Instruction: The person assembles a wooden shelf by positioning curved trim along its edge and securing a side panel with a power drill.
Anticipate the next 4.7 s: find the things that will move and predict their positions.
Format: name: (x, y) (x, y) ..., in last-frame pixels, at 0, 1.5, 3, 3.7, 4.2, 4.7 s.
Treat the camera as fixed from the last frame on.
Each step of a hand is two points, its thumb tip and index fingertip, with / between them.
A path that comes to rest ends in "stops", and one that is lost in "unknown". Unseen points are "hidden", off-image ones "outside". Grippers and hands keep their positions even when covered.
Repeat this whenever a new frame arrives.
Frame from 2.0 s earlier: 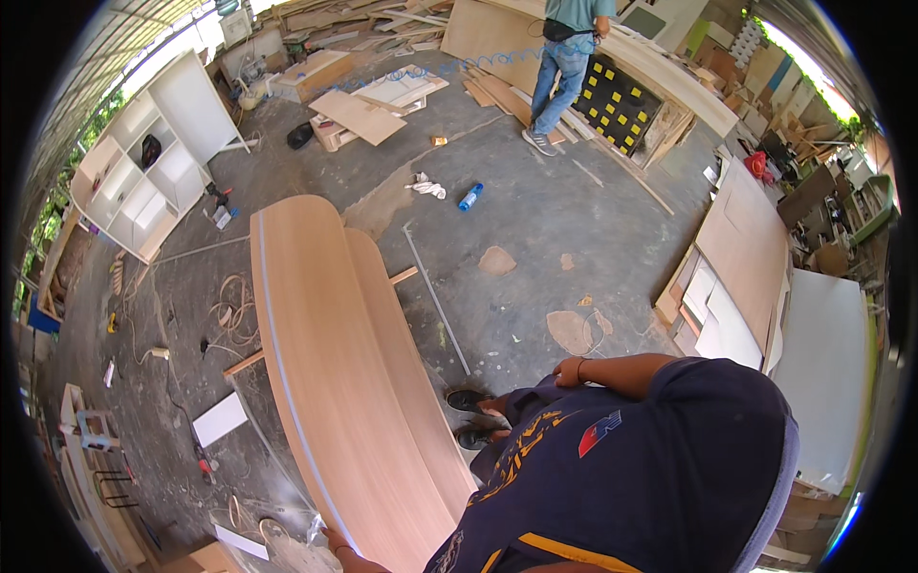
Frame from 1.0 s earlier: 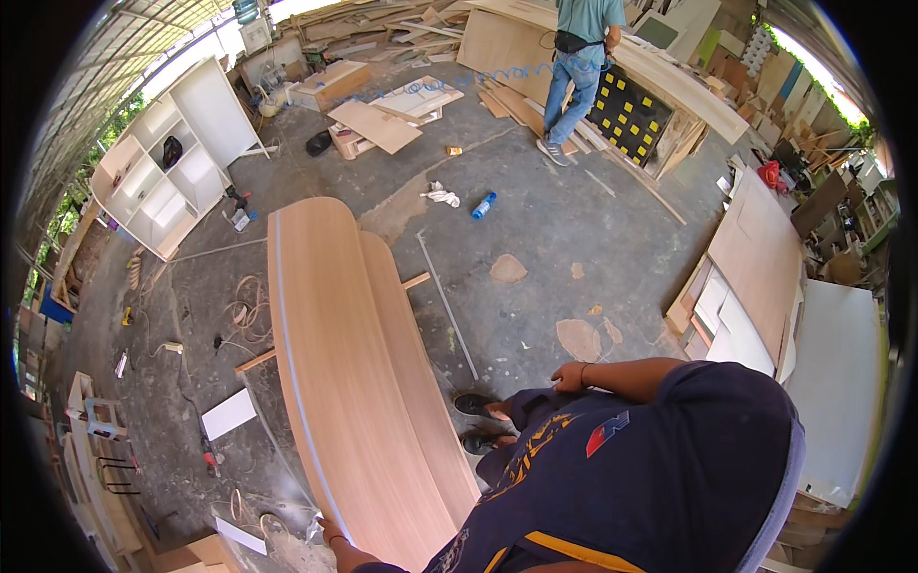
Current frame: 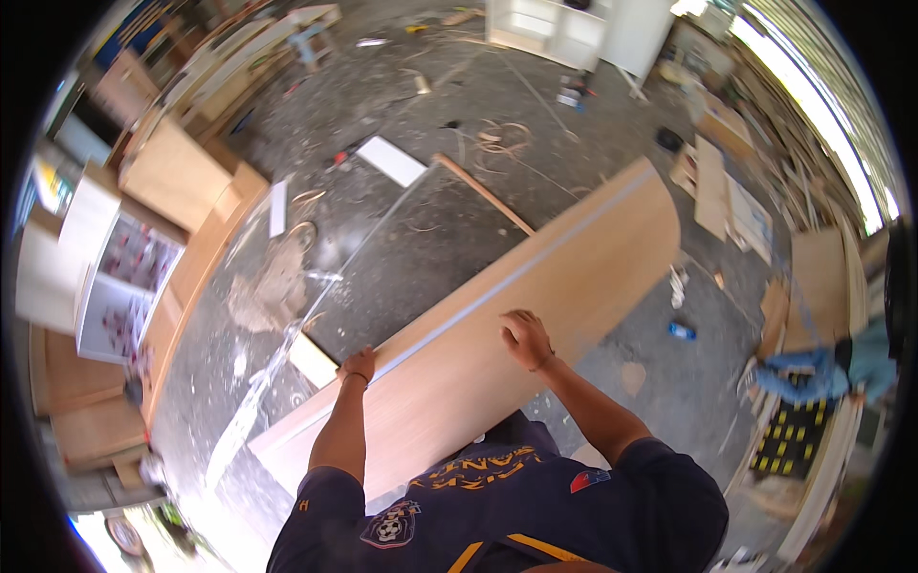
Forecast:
curved wooden shelf unit with pale stripe: (480, 337) (475, 381) (385, 368) (310, 330) (256, 347) (236, 340)
left hand: (367, 353)/(362, 357) (395, 394)/(381, 401) (297, 388)/(293, 399) (232, 351)/(233, 365) (190, 369)/(194, 380) (177, 361)/(182, 373)
right hand: (504, 330)/(502, 319) (500, 315)/(514, 304) (376, 286)/(395, 273) (283, 249)/(299, 235) (227, 274)/(242, 260) (205, 273)/(218, 263)

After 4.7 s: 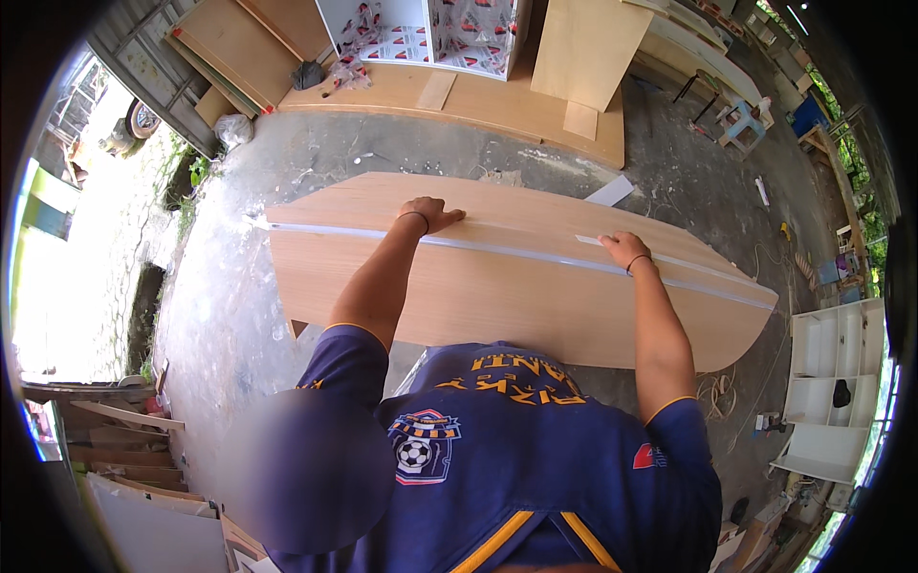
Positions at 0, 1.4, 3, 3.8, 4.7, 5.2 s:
curved wooden shelf unit with pale stripe: (516, 279) (483, 117) (485, 55) (484, 54) (496, 48) (509, 52)
left hand: (459, 212)/(437, 211) (433, 76)/(421, 82) (439, 31)/(427, 37) (441, 30)/(430, 37) (450, 20)/(441, 28) (456, 14)/(448, 22)
right hand: (602, 234)/(613, 241) (542, 87)/(553, 99) (521, 38)/(530, 47) (521, 38)/(530, 49) (548, 65)/(562, 63) (538, 80)/(538, 93)

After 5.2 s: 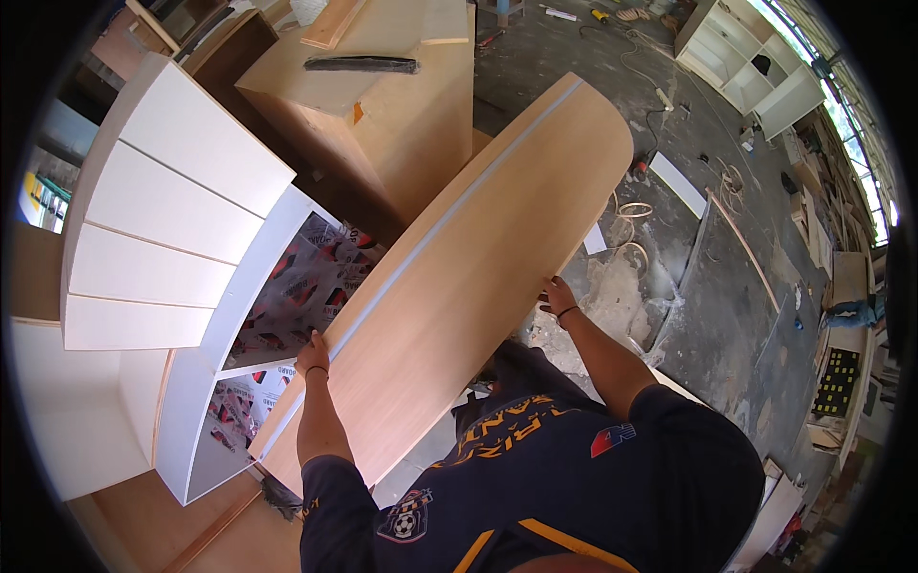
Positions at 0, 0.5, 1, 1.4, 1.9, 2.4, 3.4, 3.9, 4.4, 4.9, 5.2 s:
curved wooden shelf unit with pale stripe: (452, 286) (449, 282) (439, 268) (452, 268) (444, 259) (429, 251) (438, 221) (439, 219) (416, 227) stops
left hand: (314, 331)/(316, 343) (312, 310)/(314, 324) (310, 322)/(296, 330) (410, 311)/(382, 314) (410, 301)/(384, 304) (401, 295)/(374, 300) (379, 302)/(354, 305) (374, 292)/(350, 299) (466, 308)/(446, 285) (514, 302)/(495, 302) (570, 269)/(559, 270)
right hand: (541, 276)/(542, 278) (532, 265)/(539, 270) (522, 263)/(523, 266) (561, 199)/(552, 209) (552, 180)/(544, 191) (533, 176)/(530, 183) (520, 173)/(513, 189) (524, 219)/(532, 223) (621, 391)/(619, 403) (644, 355)/(638, 358) (677, 314)/(670, 319)

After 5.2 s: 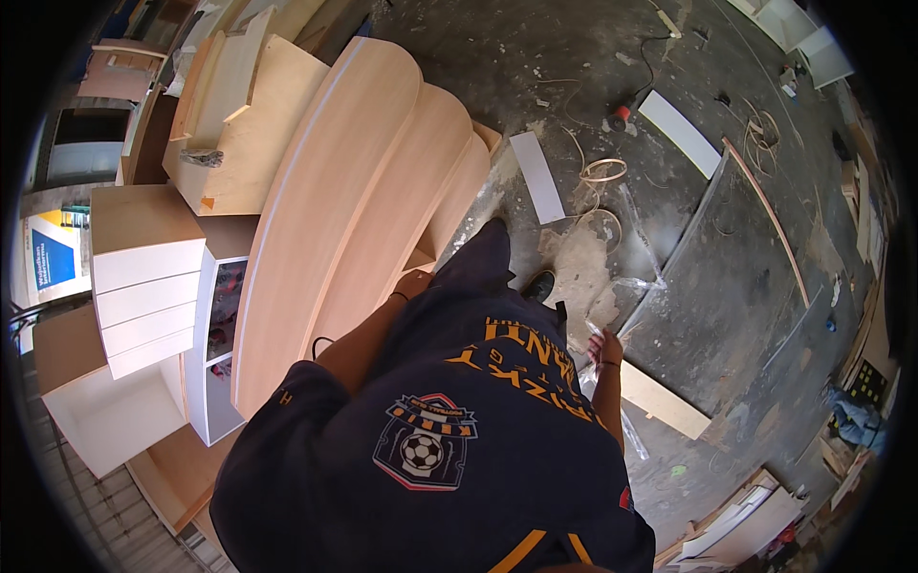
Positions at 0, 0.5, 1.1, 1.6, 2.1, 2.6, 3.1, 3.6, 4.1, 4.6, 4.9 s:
left hand: (435, 284)/(431, 281) (465, 204)/(463, 204) (481, 64)/(482, 73) (454, 11)/(453, 23) outside outside outside outside outside outside outside
right hand: (604, 327)/(600, 328) (620, 172)/(619, 176) (606, 135)/(604, 139) (610, 24)/(609, 27) outside outside outside outside outside outside outside

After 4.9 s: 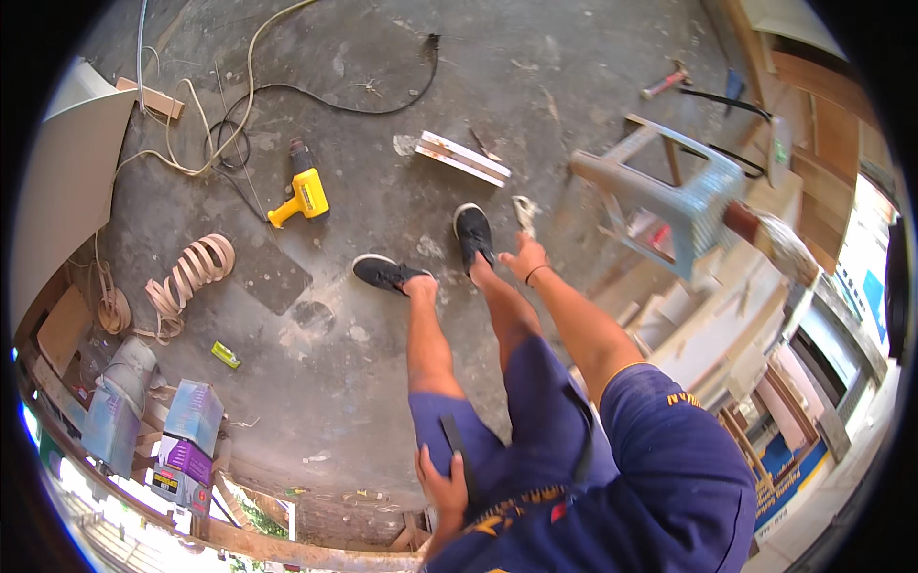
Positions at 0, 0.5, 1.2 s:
small white and brown wooden block: (462, 159) (462, 154) (425, 309)
left hand: (457, 459)/(423, 448) (458, 457)/(430, 454) (473, 448)/(447, 447)
right hand: (504, 254)/(520, 233) (477, 174)/(480, 146) (459, 324)/(467, 293)

